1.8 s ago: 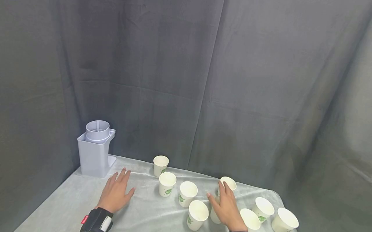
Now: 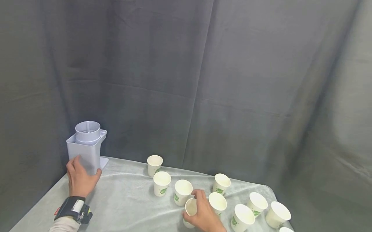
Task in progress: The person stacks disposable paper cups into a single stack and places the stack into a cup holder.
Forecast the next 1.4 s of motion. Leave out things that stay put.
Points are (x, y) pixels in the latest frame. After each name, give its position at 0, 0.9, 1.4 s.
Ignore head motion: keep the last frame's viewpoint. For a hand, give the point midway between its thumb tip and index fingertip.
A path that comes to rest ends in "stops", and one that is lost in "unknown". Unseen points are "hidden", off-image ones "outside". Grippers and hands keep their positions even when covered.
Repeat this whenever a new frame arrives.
left hand: (95, 161) (89, 156) (88, 156)

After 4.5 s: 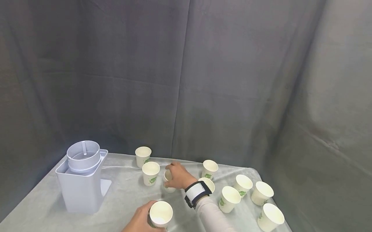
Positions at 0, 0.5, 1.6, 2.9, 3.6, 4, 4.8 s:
white paper cup with green logo: (160, 216) (161, 216) (153, 208) (148, 208) stops
white paper cup with green logo: (168, 178) (168, 179) (165, 192) (154, 200) stops
left hand: (166, 209) (167, 210) (162, 200) stops
right hand: (167, 172) (167, 174) (165, 183) (151, 197) (162, 172) (154, 164) (149, 168)

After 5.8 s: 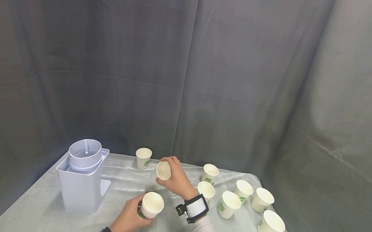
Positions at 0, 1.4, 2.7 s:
white paper cup with green logo: (163, 172) (158, 198) (153, 204)
right hand: (161, 167) (157, 192) (151, 197)

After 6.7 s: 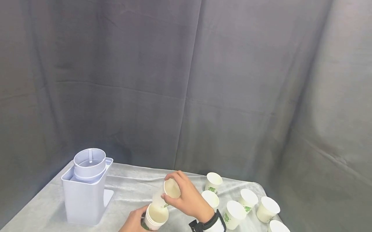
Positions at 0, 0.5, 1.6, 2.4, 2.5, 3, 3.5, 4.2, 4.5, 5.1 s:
white paper cup with green logo: hidden (163, 198) (159, 208) (156, 214) (156, 213) stops

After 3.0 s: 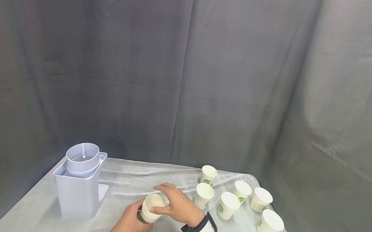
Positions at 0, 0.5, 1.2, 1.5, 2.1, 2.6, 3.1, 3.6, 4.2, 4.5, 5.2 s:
white paper cup with green logo: (203, 195) (203, 195) (201, 195) (201, 195) (201, 196) (201, 182) (190, 183) (171, 194) (161, 200) (158, 201) (156, 203)
right hand: (156, 194) (188, 180) (196, 184) (198, 186) (199, 189) (197, 177) (188, 176) (170, 187) (159, 193) (157, 194) (153, 196)

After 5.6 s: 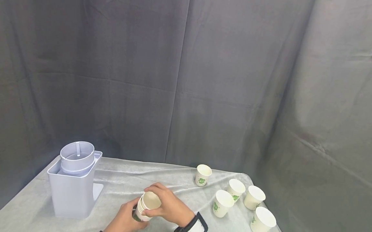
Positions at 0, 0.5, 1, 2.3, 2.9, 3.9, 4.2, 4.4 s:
white paper cup with green logo: (223, 203) (223, 203) (223, 203) (220, 203) (219, 202) (208, 182) (205, 176) (199, 175)
right hand: (147, 197) (146, 199) (151, 192) (216, 188) (214, 191) (207, 173) (204, 168) (200, 167)

